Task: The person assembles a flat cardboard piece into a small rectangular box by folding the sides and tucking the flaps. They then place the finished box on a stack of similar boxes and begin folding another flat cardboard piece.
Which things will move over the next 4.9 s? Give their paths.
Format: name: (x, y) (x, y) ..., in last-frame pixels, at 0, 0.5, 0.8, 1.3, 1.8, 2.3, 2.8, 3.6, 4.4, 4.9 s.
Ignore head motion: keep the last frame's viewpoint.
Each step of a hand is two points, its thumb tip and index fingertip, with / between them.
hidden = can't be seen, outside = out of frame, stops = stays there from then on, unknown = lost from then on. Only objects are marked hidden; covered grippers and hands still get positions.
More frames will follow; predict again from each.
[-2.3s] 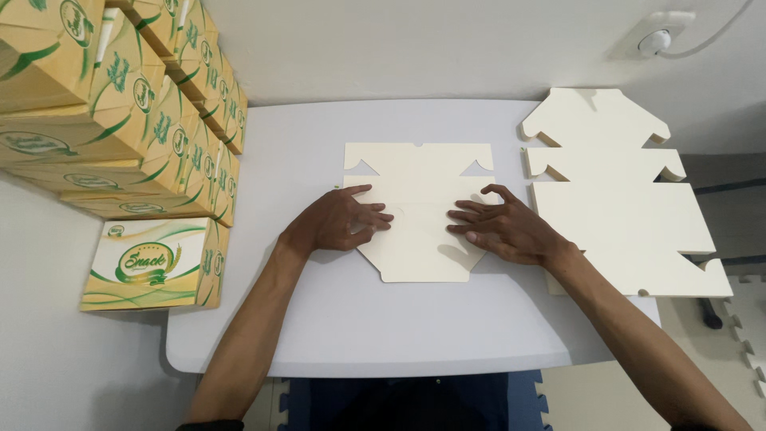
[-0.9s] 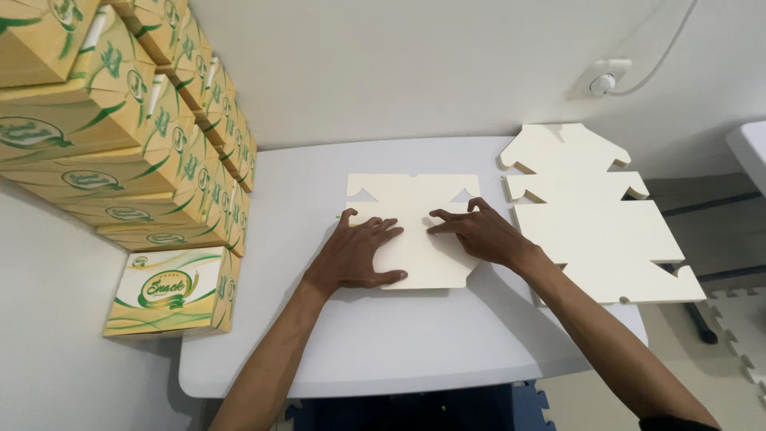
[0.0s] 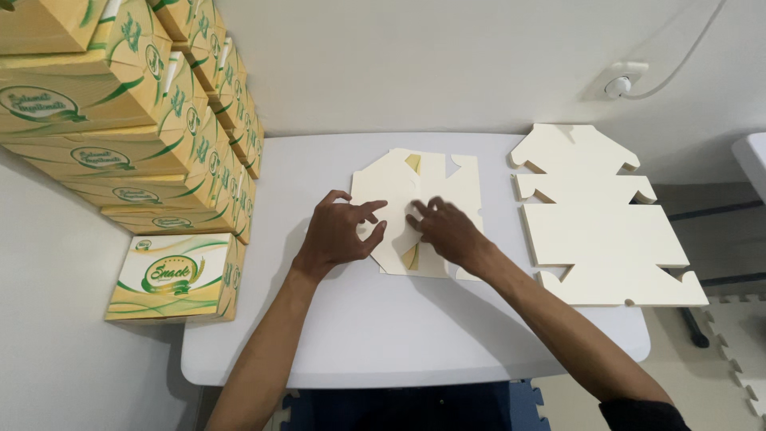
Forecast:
cream die-cut cardboard snack box blank: (415, 215) (428, 232) (422, 237) (425, 228) (423, 223) (424, 235) stops
left hand: (386, 226)/(384, 208) (397, 260)/(400, 218) (372, 225)/(380, 209) (379, 212)/(365, 167) (381, 210)/(375, 186) (388, 238)/(390, 206) (396, 251)/(397, 211) (421, 312)/(439, 274) (426, 313)/(449, 303) (382, 260)/(393, 254)
right hand: (425, 238)/(408, 219) (432, 250)/(416, 233) (432, 264)/(415, 258) (426, 270)/(447, 209) (427, 272)/(447, 202) (434, 291)/(445, 222) (449, 361)/(442, 288) (475, 342)/(511, 302) (459, 336)/(457, 298) (451, 339)/(429, 312)

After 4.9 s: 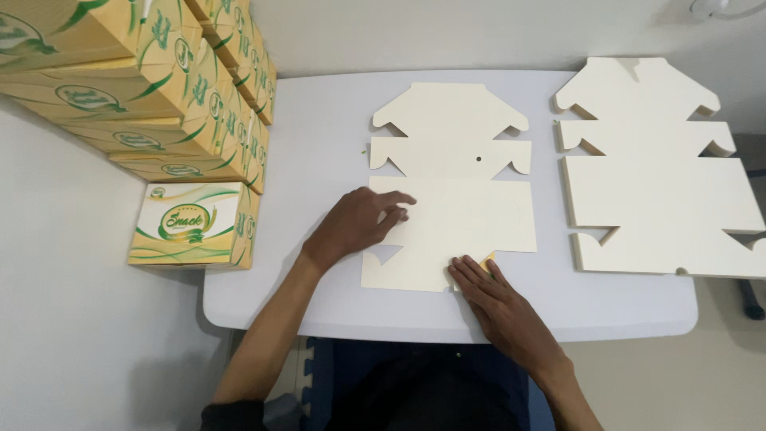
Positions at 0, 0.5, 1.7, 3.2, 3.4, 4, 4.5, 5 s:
left hand: (400, 213)/(413, 206) (363, 269)/(376, 258) (416, 299)/(416, 262) (404, 298)/(390, 276) (392, 292)/(408, 270) (391, 314)/(413, 244) (394, 288)/(394, 269) (406, 256)/(406, 252)
right hand: (471, 297)/(448, 269) (468, 301)/(448, 271) (471, 301)/(450, 272) (503, 314)/(535, 241) (511, 307)/(516, 290) (504, 303)/(505, 281) (507, 315)/(518, 283) (508, 269)/(516, 256)

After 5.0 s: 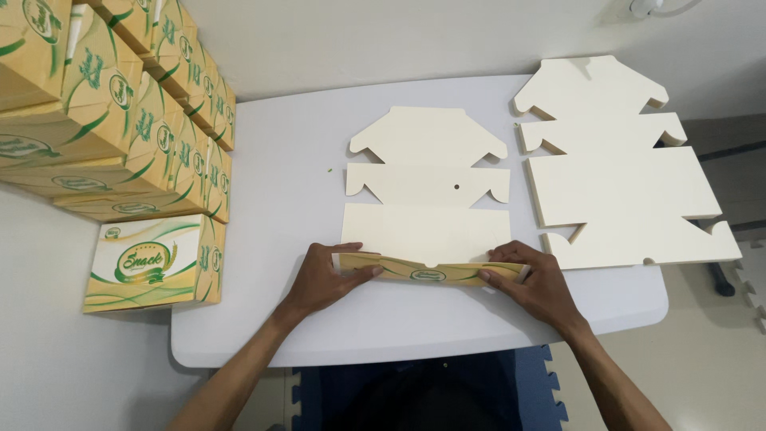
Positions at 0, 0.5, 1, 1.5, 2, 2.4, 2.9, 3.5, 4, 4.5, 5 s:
cream die-cut cardboard snack box blank: (426, 211) (424, 212) (423, 210) (419, 208) (416, 209) (419, 214) (417, 222) stops
left hand: (379, 274)/(379, 270) (378, 263)/(363, 237) (379, 263)/(358, 229) (389, 283)/(416, 276) (395, 297)/(415, 273) (405, 286)/(411, 281) (384, 300)/(388, 303) (389, 305)/(386, 293) (393, 303)/(380, 255) (418, 282)/(434, 251) (430, 265)/(456, 237)
right hand: (482, 276)/(488, 262) (474, 254)/(491, 235) (465, 262)/(479, 245) (459, 281)/(430, 273) (442, 301)/(432, 269) (452, 282)/(446, 254) (493, 307)/(496, 305) (500, 276)/(510, 254) (489, 232)/(509, 192) (490, 249)/(502, 192) (487, 229)/(493, 181)

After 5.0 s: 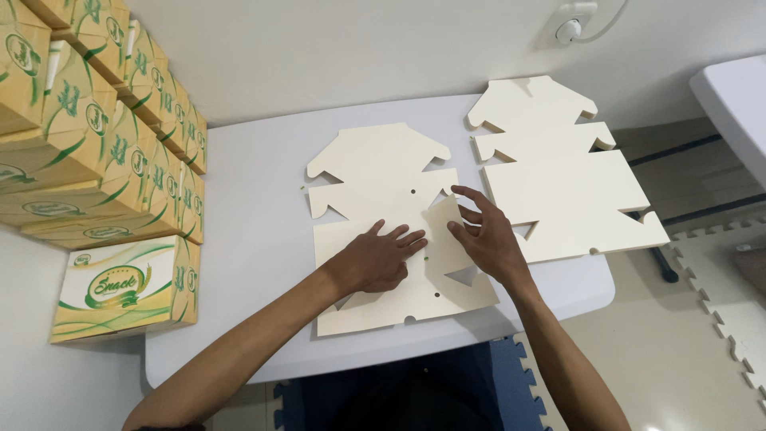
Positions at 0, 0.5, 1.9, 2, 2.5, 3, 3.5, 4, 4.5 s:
cream die-cut cardboard snack box blank: (391, 229) (377, 237) (384, 226) (386, 222) (389, 223) stops
left hand: (402, 270)/(425, 243) (368, 271)/(378, 252) (353, 258)/(376, 230) (330, 228)/(338, 218) (311, 231)/(326, 224) (323, 202)/(315, 208) (379, 236)/(378, 238) (383, 269)/(388, 243) (396, 276)/(392, 221)
right hand: (449, 231)/(451, 188) (449, 232)/(449, 192) (410, 250)/(402, 230) (409, 249)/(396, 226) (409, 250)/(390, 236) (409, 250)/(390, 235) (409, 251)/(390, 236) (411, 252)/(421, 237) (413, 248)/(415, 233)

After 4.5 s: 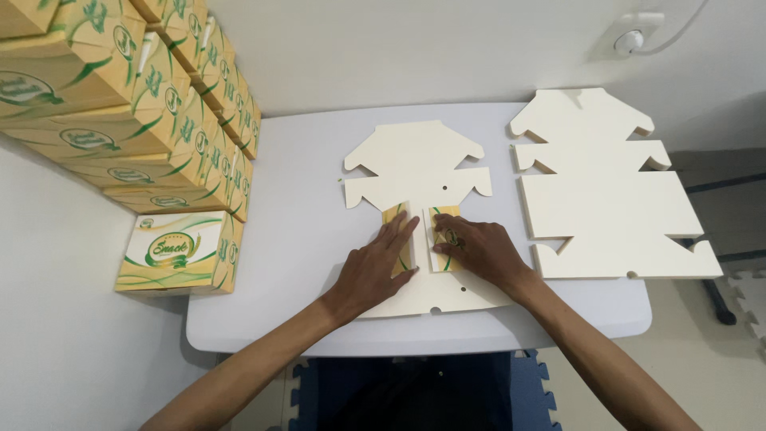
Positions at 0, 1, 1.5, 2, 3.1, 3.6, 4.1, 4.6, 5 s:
cream die-cut cardboard snack box blank: (420, 220) (418, 217) (423, 216) (409, 226) (404, 213) (396, 214) (400, 214) (402, 212) (402, 188)
left hand: (416, 270)/(418, 217) (381, 301)/(382, 256) (373, 293)/(396, 283) (360, 302)/(385, 275) (315, 290)/(337, 260) (349, 255)/(345, 247) (356, 255)/(352, 241) (365, 252)/(361, 239) (357, 225)/(360, 212)
right hand: (436, 246)/(440, 233) (483, 330)/(484, 254) (484, 328)/(485, 259) (481, 329)/(456, 273) (385, 253)/(381, 249) (389, 247)/(384, 242) (388, 247)/(384, 246) (392, 244)/(389, 239) (384, 219)/(378, 215)

